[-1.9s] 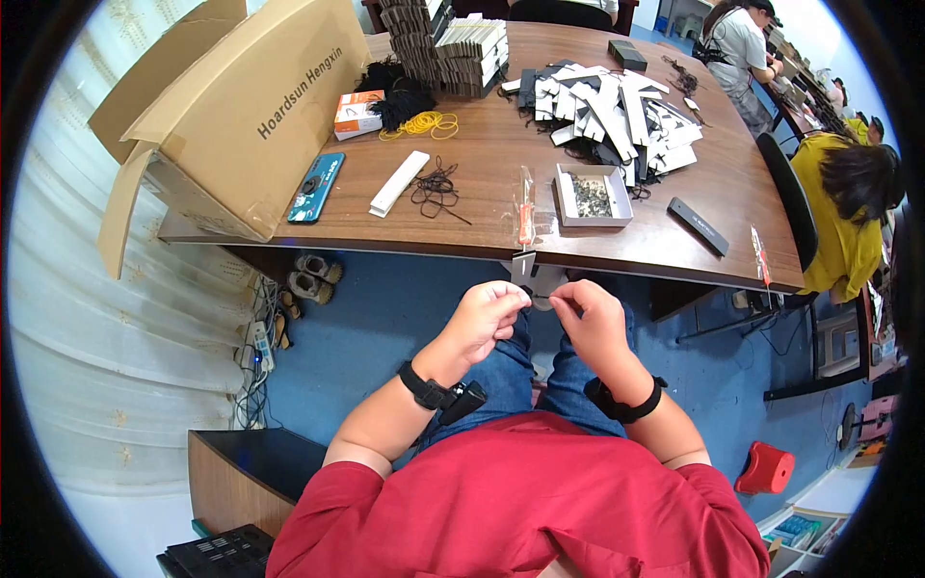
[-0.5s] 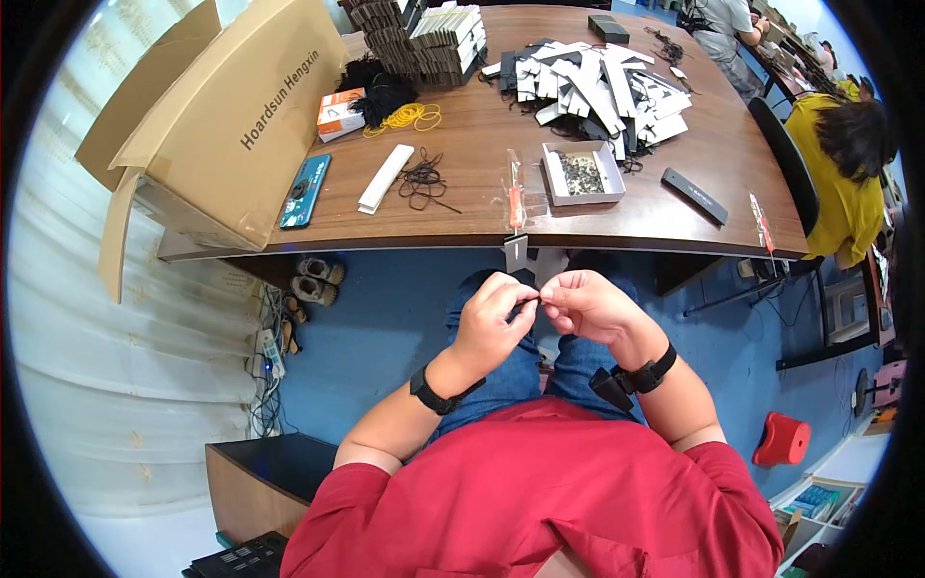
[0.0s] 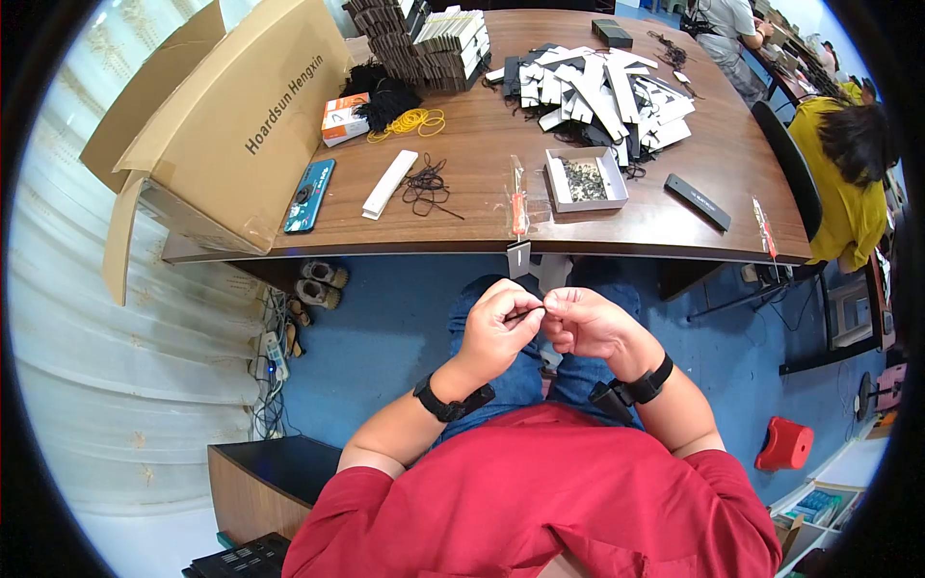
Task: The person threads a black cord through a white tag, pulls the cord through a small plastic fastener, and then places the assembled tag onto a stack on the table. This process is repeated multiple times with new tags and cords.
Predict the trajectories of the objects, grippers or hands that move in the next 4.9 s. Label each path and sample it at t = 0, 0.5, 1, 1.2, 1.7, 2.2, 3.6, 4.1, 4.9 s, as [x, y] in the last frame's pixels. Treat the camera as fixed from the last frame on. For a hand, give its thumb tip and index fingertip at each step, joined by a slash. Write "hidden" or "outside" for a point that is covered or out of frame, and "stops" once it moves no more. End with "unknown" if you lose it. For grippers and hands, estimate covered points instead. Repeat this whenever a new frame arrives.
thin black cord: [538, 308] [539, 303] [539, 296] [537, 291] [542, 291] [552, 296] stops
left hand: [537, 314]/[537, 309] [532, 302]/[532, 300] [528, 291]/[530, 296] [526, 291]/[531, 292] [535, 294]/[539, 289] [542, 302]/[548, 292] [546, 307]/[548, 299] [547, 304]/[550, 293] [539, 302]/[539, 297]
right hand: [549, 298]/[554, 314] [543, 305]/[549, 304] [548, 299]/[549, 292] [549, 298]/[550, 290] [549, 296]/[554, 292] [559, 295]/[557, 299] [563, 304]/[569, 297] [570, 308]/[567, 290] [567, 295]/[572, 296]

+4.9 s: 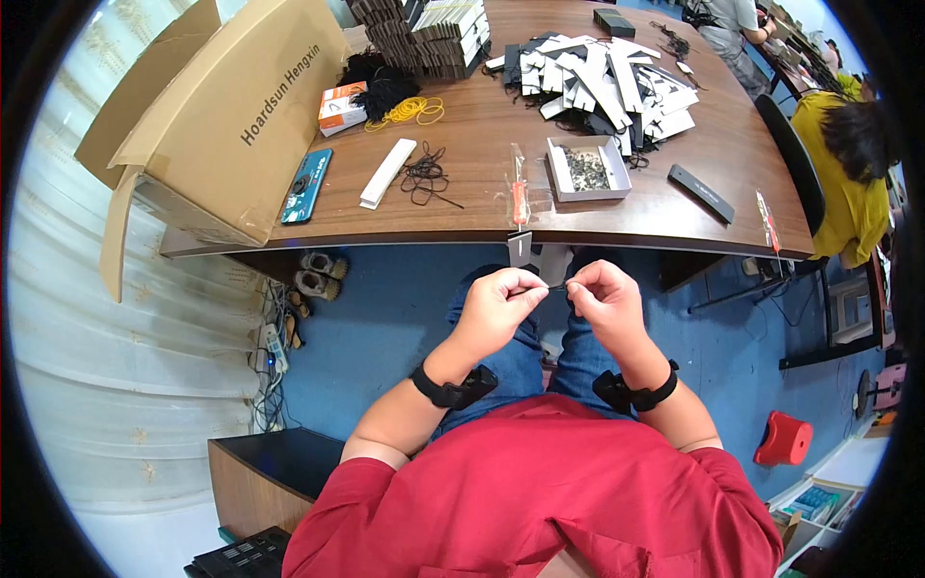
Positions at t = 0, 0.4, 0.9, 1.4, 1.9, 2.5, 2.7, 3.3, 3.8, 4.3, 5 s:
thin black cord: [556, 286] [538, 277] [533, 271] [525, 281] [526, 270] [522, 271] [524, 273] [522, 280] [523, 260] [525, 263] [522, 270]
left hand: [541, 293]/[541, 289] [515, 283]/[516, 282] [506, 271]/[511, 266] [523, 284]/[528, 249] [518, 274]/[520, 267] [517, 270]/[517, 268] [519, 274]/[517, 276] [518, 285]/[519, 281] [513, 262]/[512, 258] [524, 274]/[530, 269] [524, 274]/[529, 274]
right hand: [569, 287]/[574, 288] [566, 284]/[561, 259] [550, 281]/[550, 271] [530, 287]/[530, 282] [527, 277]/[534, 274] [522, 279]/[521, 275] [529, 276]/[528, 275] [532, 281]/[532, 276] [532, 257]/[534, 260] [541, 255]/[541, 230] [526, 258]/[529, 243]

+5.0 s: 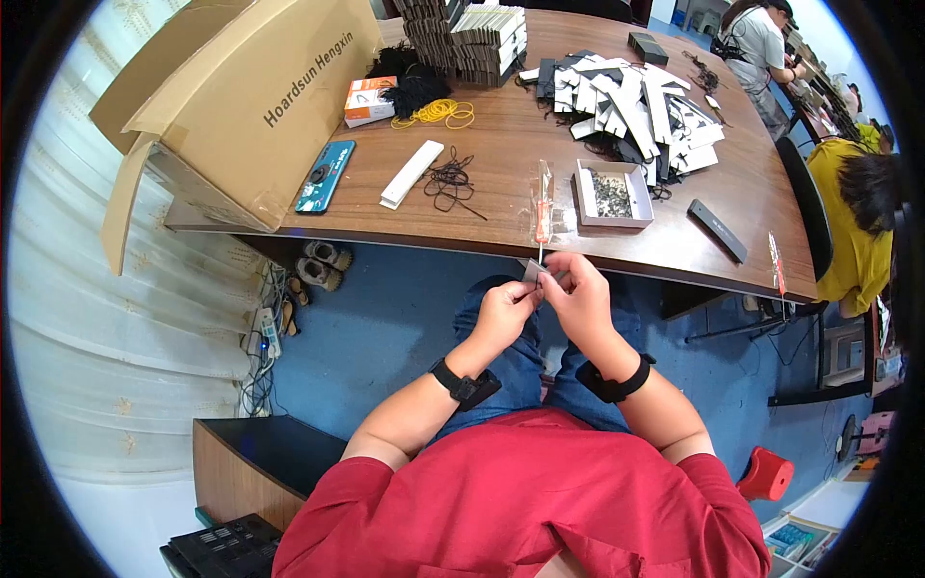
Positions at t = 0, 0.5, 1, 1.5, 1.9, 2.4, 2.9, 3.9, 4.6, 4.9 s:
black-and-white paper tag: [535, 273] [521, 315] [523, 321] [518, 323] [528, 306] [539, 344] [544, 338] [563, 309] [551, 336] [584, 270]
thin black cord: [538, 288] [524, 315] [536, 303] [516, 319] [522, 313] [539, 339] [589, 310] [641, 272] [566, 342] hidden
left hand: [539, 292]/[544, 292] [528, 324]/[533, 324] [518, 331]/[524, 336] [510, 304]/[519, 313] [519, 305]/[532, 306] [556, 353]/[563, 316] [553, 340]/[558, 351] [563, 323]/[561, 287] [543, 354]/[556, 296] [529, 299]/[521, 233]
right hand: [545, 278]/[551, 264] [532, 315]/[536, 304] [550, 282]/[547, 284] [529, 330]/[514, 313] [531, 328]/[531, 317] [553, 345]/[549, 337] [607, 309]/[607, 307] [687, 247]/[678, 247] [614, 305]/[625, 260] [624, 276]/[626, 282]

